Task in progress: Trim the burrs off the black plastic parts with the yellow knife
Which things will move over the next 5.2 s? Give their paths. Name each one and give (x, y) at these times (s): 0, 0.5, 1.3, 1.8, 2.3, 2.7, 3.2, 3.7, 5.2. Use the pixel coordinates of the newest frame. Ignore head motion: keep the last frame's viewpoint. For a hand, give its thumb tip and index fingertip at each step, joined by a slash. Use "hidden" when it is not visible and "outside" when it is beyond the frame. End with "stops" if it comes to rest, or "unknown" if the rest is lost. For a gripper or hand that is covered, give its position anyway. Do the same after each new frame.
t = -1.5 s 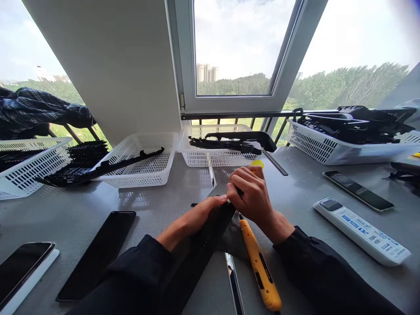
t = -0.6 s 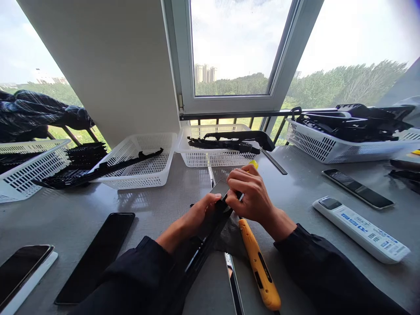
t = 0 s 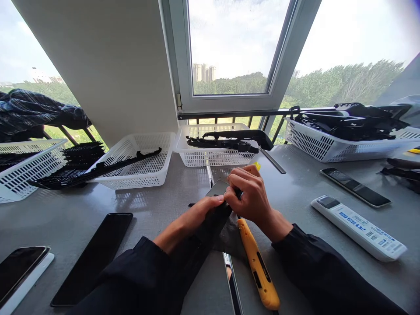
long black plastic part: (198, 251) (199, 250) (222, 241) (217, 239) (221, 241) (224, 243) (232, 249) (228, 245) (224, 245)
small yellow knife: (248, 175) (248, 172) (247, 182) (241, 191) (244, 193) (246, 191) (251, 188) (248, 189) (246, 193)
left hand: (225, 198)/(228, 211) (221, 193)/(222, 208) (219, 191)/(223, 202) (213, 185)/(220, 194) unknown
right hand: (230, 188)/(237, 196) (230, 188)/(238, 198) (225, 172)/(235, 191) (219, 178)/(229, 198) (219, 180)/(230, 202) (221, 177)/(232, 199) (231, 172)/(238, 194) (227, 175)/(233, 195) (220, 179)/(230, 200)

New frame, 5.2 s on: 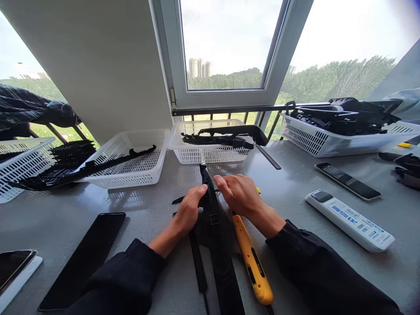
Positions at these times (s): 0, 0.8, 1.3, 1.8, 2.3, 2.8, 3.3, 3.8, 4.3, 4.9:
long black plastic part: (219, 242) (226, 247) stops
left hand: (205, 185)/(208, 194) (219, 194)/(214, 215) (219, 194)/(213, 215) (216, 190)/(213, 210) (216, 191)/(214, 213) (215, 190)/(213, 210) (214, 189)/(213, 209) (219, 191)/(213, 213) stops
right hand: (215, 176)/(225, 197) (226, 173)/(228, 191) (228, 172)/(229, 189) (227, 173)/(228, 191) (225, 174)/(229, 192) stops

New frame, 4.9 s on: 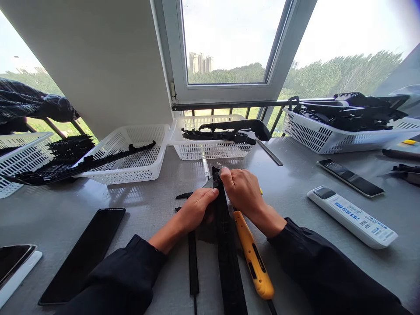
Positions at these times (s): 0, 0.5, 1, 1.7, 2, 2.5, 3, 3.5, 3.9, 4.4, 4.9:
long black plastic part: (227, 242) (229, 243) (227, 242) (225, 241) (225, 241) (225, 241) (215, 237) (213, 236) stops
small yellow knife: (241, 182) (244, 180) (241, 182) (244, 184) (243, 184) (243, 183) (235, 188) (233, 190) (234, 193) (231, 192) (230, 194)
left hand: (221, 188)/(215, 209) (223, 189)/(215, 211) (220, 186)/(215, 208) (217, 183)/(214, 205) (217, 184)/(214, 206) (216, 183)/(213, 204) (197, 175)/(203, 185) (197, 177)/(202, 186) (191, 172)/(193, 191) (188, 172)/(195, 189) (188, 173)/(193, 190)
right hand: (224, 168)/(225, 188) (227, 166)/(229, 187) (223, 168)/(224, 189) (226, 166)/(227, 186) (226, 167)/(227, 186) (224, 168)/(226, 188) (211, 181)/(220, 199) (208, 185)/(218, 203) (209, 184)/(218, 204) (207, 184)/(219, 203) (206, 187)/(218, 205)

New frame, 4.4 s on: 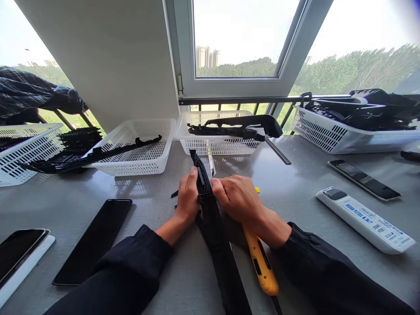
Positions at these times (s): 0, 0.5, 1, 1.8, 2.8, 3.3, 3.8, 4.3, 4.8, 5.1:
long black plastic part: (215, 231) (215, 231) (219, 233) (217, 231) (214, 233) (204, 237) stops
small yellow knife: (238, 188) (236, 190) (237, 188) (239, 188) (238, 189) (238, 185) (238, 186) (242, 186) (243, 185) (244, 182)
left hand: (194, 166)/(200, 184) (193, 167)/(199, 184) (202, 167)/(207, 186) (201, 165)/(203, 185) (205, 164)/(205, 185) (214, 170)/(206, 189) (217, 171)/(209, 191) (218, 173)/(214, 193) (219, 175)/(213, 194) (223, 178)/(220, 199)
right hand: (213, 180)/(224, 199) (212, 182)/(223, 201) (215, 179)/(223, 199) (212, 185)/(223, 200) (212, 187)/(221, 202) (213, 193)/(224, 205) (215, 189)/(228, 202) (216, 186)/(229, 200) (213, 190)/(228, 201) (215, 197)/(229, 202)

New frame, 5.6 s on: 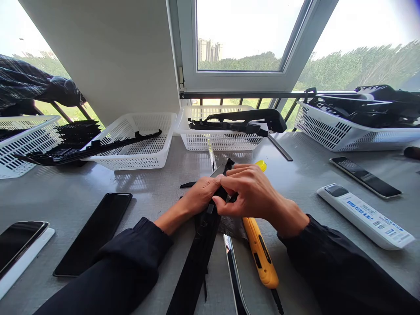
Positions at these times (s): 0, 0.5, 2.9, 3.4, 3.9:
long black plastic part: (204, 236) (202, 235) hidden hidden (214, 205)
small yellow knife: (248, 175) (247, 179) (233, 187) (239, 184) (243, 182)
right hand: (217, 195)/(231, 199) (217, 181)/(230, 194) (206, 190)/(220, 204) (214, 179)/(224, 195) (221, 167)/(224, 183)

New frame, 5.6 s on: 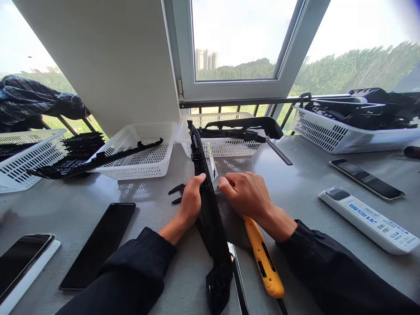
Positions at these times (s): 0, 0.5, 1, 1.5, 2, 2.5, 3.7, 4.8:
long black plastic part: hidden (209, 212) (210, 212) (221, 200) (222, 202) (221, 210) (216, 213) (209, 204)

